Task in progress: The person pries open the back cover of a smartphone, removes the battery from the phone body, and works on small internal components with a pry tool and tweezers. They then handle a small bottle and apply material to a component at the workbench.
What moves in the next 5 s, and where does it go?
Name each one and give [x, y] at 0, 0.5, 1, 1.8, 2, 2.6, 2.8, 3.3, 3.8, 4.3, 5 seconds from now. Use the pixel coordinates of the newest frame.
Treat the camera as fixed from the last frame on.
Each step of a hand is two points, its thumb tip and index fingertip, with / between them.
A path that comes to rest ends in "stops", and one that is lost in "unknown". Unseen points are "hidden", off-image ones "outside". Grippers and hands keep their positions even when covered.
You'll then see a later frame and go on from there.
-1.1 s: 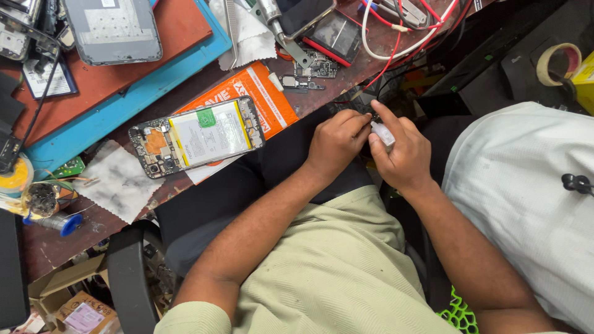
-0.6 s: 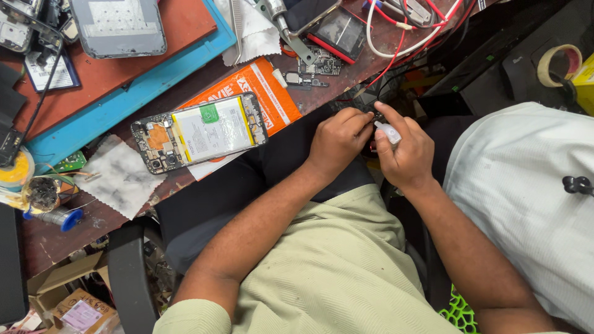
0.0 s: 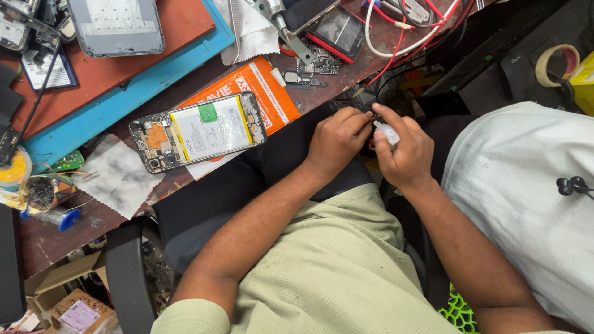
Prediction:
small spray bottle with clear top and green base: [387, 135] [406, 133] [507, 169] [293, 161] [189, 186] [148, 245] [141, 250] [133, 264] [126, 274] [138, 256] [170, 212]
small black circuit board: [376, 117] [358, 103] [355, 92] [156, 182] [125, 210] [98, 269] [97, 268] [96, 277] [96, 285] [95, 267] [125, 246]
left hand: [370, 122]/[370, 115] [366, 117]/[367, 118] [397, 118]/[393, 121] [160, 192]/[168, 186] [125, 223]/[139, 226] [109, 278]/[104, 288] [106, 277]/[103, 287] [110, 283]/[96, 300] [113, 285]/[94, 305] [96, 280]/[74, 284] [121, 273]/[77, 267]
right hand: [375, 131]/[376, 104] [405, 120]/[415, 92] [519, 167]/[593, 147] [288, 166]/[258, 115] [177, 194]/[146, 151] [142, 250]/[99, 222] [135, 256]/[89, 228] [128, 276]/[88, 242] [116, 287]/[83, 259] [127, 266]/[93, 236] [150, 222]/[140, 208]

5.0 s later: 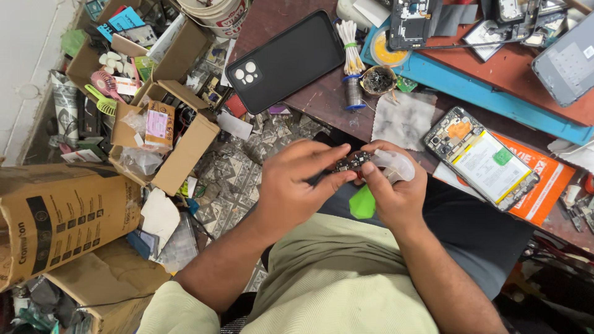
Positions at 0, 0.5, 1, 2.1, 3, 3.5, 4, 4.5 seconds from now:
small spray bottle with clear top and green base: [382, 174] [362, 174] [360, 175] [323, 155] [250, 165] [250, 167] [257, 161] [256, 159]
small black circuit board: [352, 161] [345, 146] [345, 148] [283, 121] [231, 146] [233, 148] [235, 141] [231, 136]
left hand: [351, 177]/[345, 146] [338, 159]/[336, 136] [339, 160]/[337, 140] [276, 134]/[275, 121] [223, 156]/[229, 166] [223, 160]/[231, 170] [232, 154]/[239, 158] [232, 149]/[228, 170]
right hand: [366, 164]/[366, 149] [344, 174]/[356, 137] [341, 175]/[357, 137] [311, 156]/[313, 110] [236, 167]/[223, 127] [237, 168]/[224, 132] [248, 160]/[232, 125] [246, 155]/[231, 116]

